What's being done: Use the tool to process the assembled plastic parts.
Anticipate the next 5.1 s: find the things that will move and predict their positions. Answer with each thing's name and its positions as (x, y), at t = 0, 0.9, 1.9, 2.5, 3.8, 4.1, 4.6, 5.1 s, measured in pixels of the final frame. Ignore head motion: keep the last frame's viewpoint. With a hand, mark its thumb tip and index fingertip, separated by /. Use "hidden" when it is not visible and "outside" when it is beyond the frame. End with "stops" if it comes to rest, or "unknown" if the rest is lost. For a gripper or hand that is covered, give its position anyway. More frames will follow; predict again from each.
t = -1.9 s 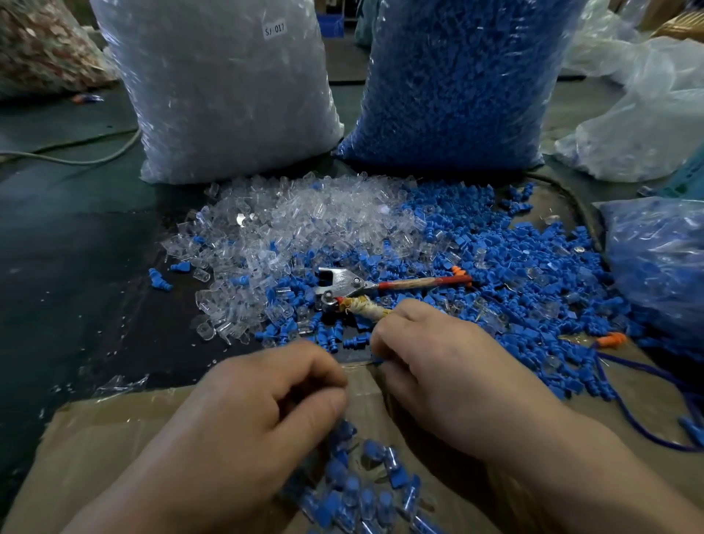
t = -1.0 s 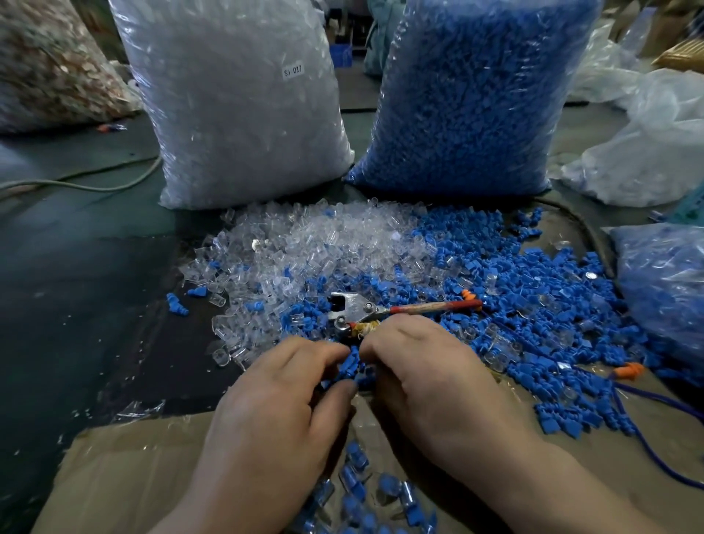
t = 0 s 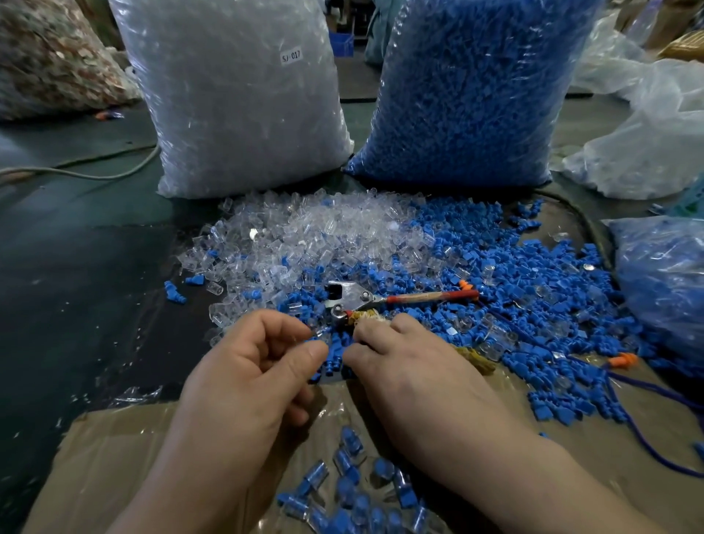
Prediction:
pliers with red and yellow taped handles: (385, 304) (385, 304) (385, 304) (385, 304) (388, 317) (376, 311) (370, 346) (372, 343)
small blue plastic part: hidden hidden hidden (342, 356) (315, 343) (304, 332) stops
small transparent plastic cap: (321, 334) (332, 353) (333, 358) (340, 360) hidden hidden hidden hidden
left hand: (324, 355)/(312, 334) (334, 364)/(331, 354) (327, 368)/(329, 348) (337, 369)/(334, 358) (312, 353)/(312, 344) (296, 345)/(299, 333) (291, 348)/(297, 337) (300, 347)/(297, 330)
right hand: (355, 373)/(328, 342) (360, 365)/(362, 340) (375, 338)/(357, 340) (357, 354)/(344, 345) (397, 349)/(399, 295) (405, 357)/(388, 296) (399, 385)/(373, 312) (376, 386)/(362, 328)

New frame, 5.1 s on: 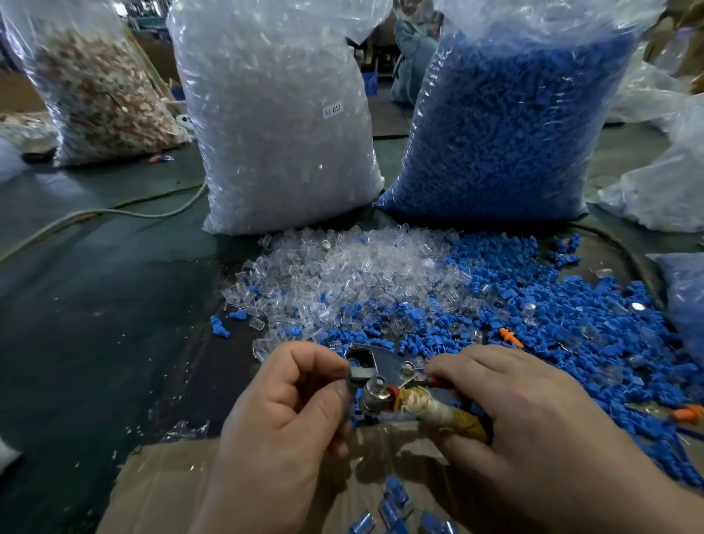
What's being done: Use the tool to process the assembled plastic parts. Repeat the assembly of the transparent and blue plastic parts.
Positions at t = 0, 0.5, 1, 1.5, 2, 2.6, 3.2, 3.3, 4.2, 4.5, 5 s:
pliers with red and yellow taped handles: (424, 396) (439, 363) (456, 374) (456, 374) (445, 352) stops
small blue plastic part: (349, 379) (374, 406) (385, 409) (421, 447) (404, 491) stops
small blue plastic part: hidden hidden hidden hidden hidden hidden hidden hidden (437, 369) (464, 351) (396, 418)
small transparent plastic cap: hidden hidden hidden hidden hidden hidden (323, 390) (329, 391) (331, 363) (369, 397) (370, 408)
left hand: (347, 392)/(345, 377) (365, 409)/(373, 400) (378, 402)/(387, 402) (444, 471)/(429, 438) (408, 512)/(405, 481) (340, 403)/(335, 390) (333, 398)/(342, 366) (340, 398)/(350, 381) (320, 377)/(337, 367) (353, 393)/(371, 398) (365, 394)/(371, 408)
right hand: (427, 440)/(406, 374) (433, 388)/(447, 333) (406, 418)/(404, 416) (429, 453)/(450, 496) (401, 407)/(413, 357) (421, 401)/(423, 409) (409, 401)/(401, 409) (408, 399)/(397, 404) (453, 377)/(434, 363) (478, 365)/(470, 354) (402, 424)/(393, 410)

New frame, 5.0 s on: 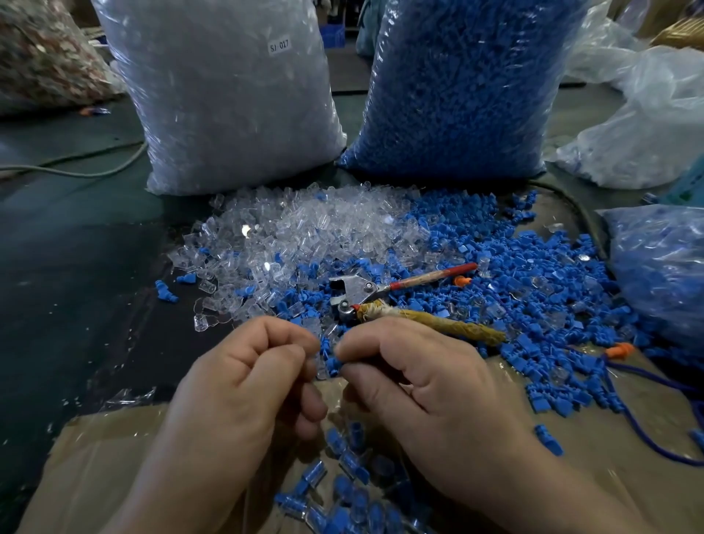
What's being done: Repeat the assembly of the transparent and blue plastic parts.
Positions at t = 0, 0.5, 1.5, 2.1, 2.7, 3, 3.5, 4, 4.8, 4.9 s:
pliers with red and yellow taped handles: (391, 302) (391, 302) (382, 300) (377, 285) (363, 339) (364, 342) (383, 322) (383, 312) (383, 312) (389, 310)
small blue plastic part: (336, 362) (331, 359) (330, 364) (296, 331) (286, 327) (286, 330) (318, 352) (348, 353) (328, 412) (325, 420)
left hand: (309, 343)/(315, 356) (328, 370)/(326, 352) (324, 377)/(325, 350) (291, 344)/(292, 329) (279, 352)/(284, 321) (281, 353)/(288, 324) (310, 361)/(313, 347) (343, 352)/(344, 340) (324, 410)/(323, 388) (340, 433)/(335, 407)
right hand: (342, 367)/(332, 354) (339, 359)/(332, 353) (381, 330)/(392, 259) (387, 322)/(389, 278) (381, 376)/(370, 311) (368, 374)/(360, 328) (379, 352)/(389, 291) (355, 363)/(361, 359) (348, 373)/(366, 347) (343, 368)/(359, 328)

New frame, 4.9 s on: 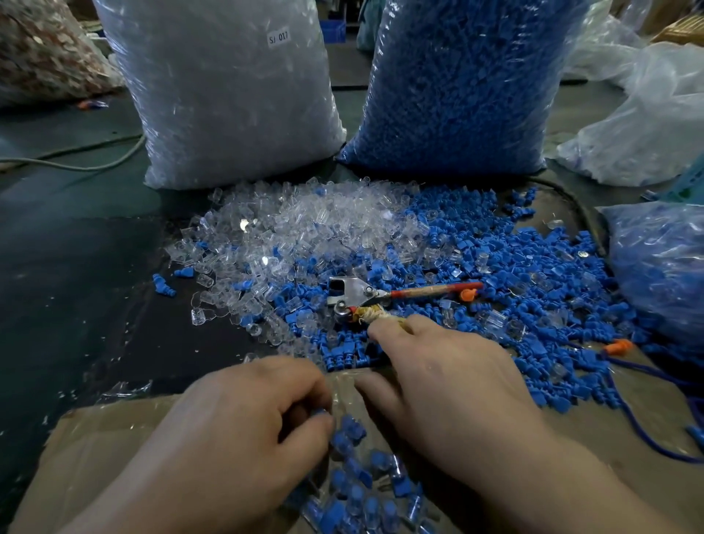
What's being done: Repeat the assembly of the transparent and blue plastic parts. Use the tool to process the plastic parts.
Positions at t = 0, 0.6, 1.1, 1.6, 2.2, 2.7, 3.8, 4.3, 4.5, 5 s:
pliers with red and yellow taped handles: (387, 304) (381, 297) (381, 297) (381, 297) (381, 297) (381, 297) (384, 307) (363, 337) (365, 337) (369, 340)
small blue plastic part: hidden hidden hidden hidden (351, 334) (336, 347) (304, 336) (286, 320) (288, 324) (291, 331)
left hand: (337, 427)/(333, 401) (285, 353)/(267, 331) (277, 346)/(278, 322) (285, 343)/(292, 338) (311, 347)/(310, 333) (329, 370)/(330, 335) (303, 355)/(303, 328) (279, 343)/(283, 315) (281, 348)/(283, 319) (284, 346)/(288, 319)
right hand: (340, 363)/(357, 323) (353, 345)/(356, 344) (374, 334)/(344, 328) (354, 336)/(357, 340) (354, 341)/(348, 326) (342, 350)/(338, 345) (380, 326)/(389, 277) (374, 369)/(368, 305) (374, 375)/(366, 310) (371, 369)/(365, 317)

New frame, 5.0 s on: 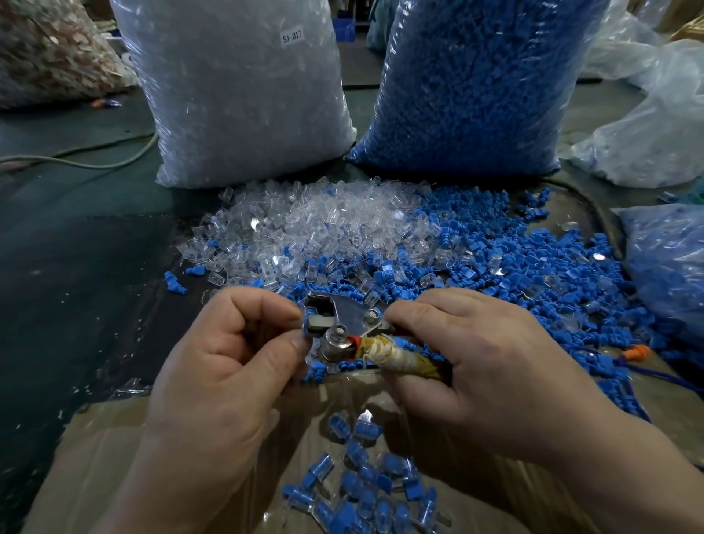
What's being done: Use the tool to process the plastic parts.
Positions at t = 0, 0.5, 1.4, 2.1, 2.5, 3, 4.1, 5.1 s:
pliers with red and yellow taped handles: (385, 341) (406, 314) (409, 299) stops
small blue plastic part: (306, 330) (334, 359) (356, 349) (359, 444) stops
left hand: (300, 346)/(305, 319) (327, 365)/(333, 344) (350, 348)/(349, 366) (362, 418)/(359, 398) (342, 364)/(313, 306) (331, 356)/(316, 343) (322, 338)/(319, 331) (367, 372)/(357, 333)
right hand: (386, 370)/(379, 318) (395, 345)/(411, 288) (353, 361)/(377, 393) (366, 414)/(379, 412) (341, 365)/(356, 325) (370, 343)/(371, 340) (368, 338)/(353, 310) (359, 355)/(358, 344)

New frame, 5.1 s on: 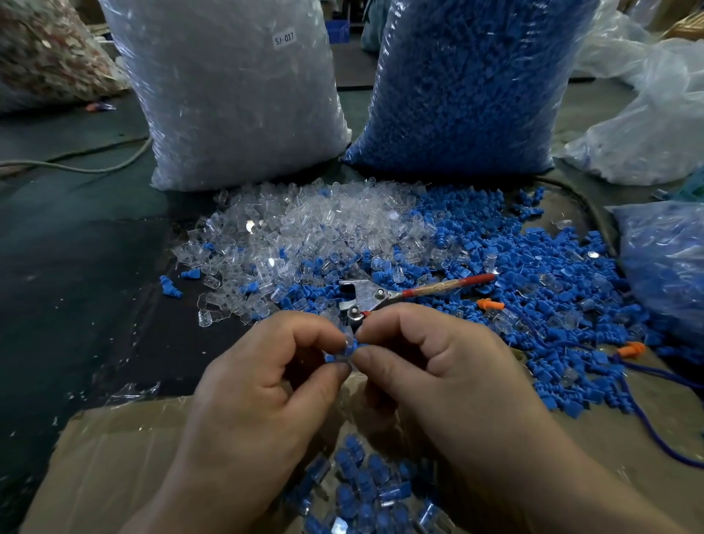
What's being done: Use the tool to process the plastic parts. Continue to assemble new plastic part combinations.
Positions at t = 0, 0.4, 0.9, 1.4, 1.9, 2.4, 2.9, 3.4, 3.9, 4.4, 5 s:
pliers with red and yellow taped handles: (398, 297) (398, 297) (398, 297) (388, 295) (370, 333) (371, 338) (389, 316) (395, 304) stops
small blue plastic part: (351, 349) (338, 350) (326, 351) (306, 335) (293, 325) (298, 329) (314, 354) (342, 358) (343, 360) (324, 433) (325, 442)
left hand: (357, 373)/(347, 333) (348, 366)/(343, 341) (325, 363)/(320, 338) (308, 353)/(302, 333) (288, 351)/(293, 320) (299, 350)/(298, 320) (305, 355)/(310, 338) (335, 367)/(335, 339) (341, 346)/(332, 363) (334, 450)/(344, 409) (319, 366)/(316, 331)
right hand: (349, 356)/(348, 344) (344, 363)/(333, 346) (383, 333)/(379, 256) (391, 314)/(400, 276) (377, 368)/(372, 308) (373, 374)/(370, 325) (378, 344)/(395, 291) (339, 370)/(358, 372) (337, 362)/(365, 394) (329, 400)/(347, 392) (314, 378)/(322, 352)

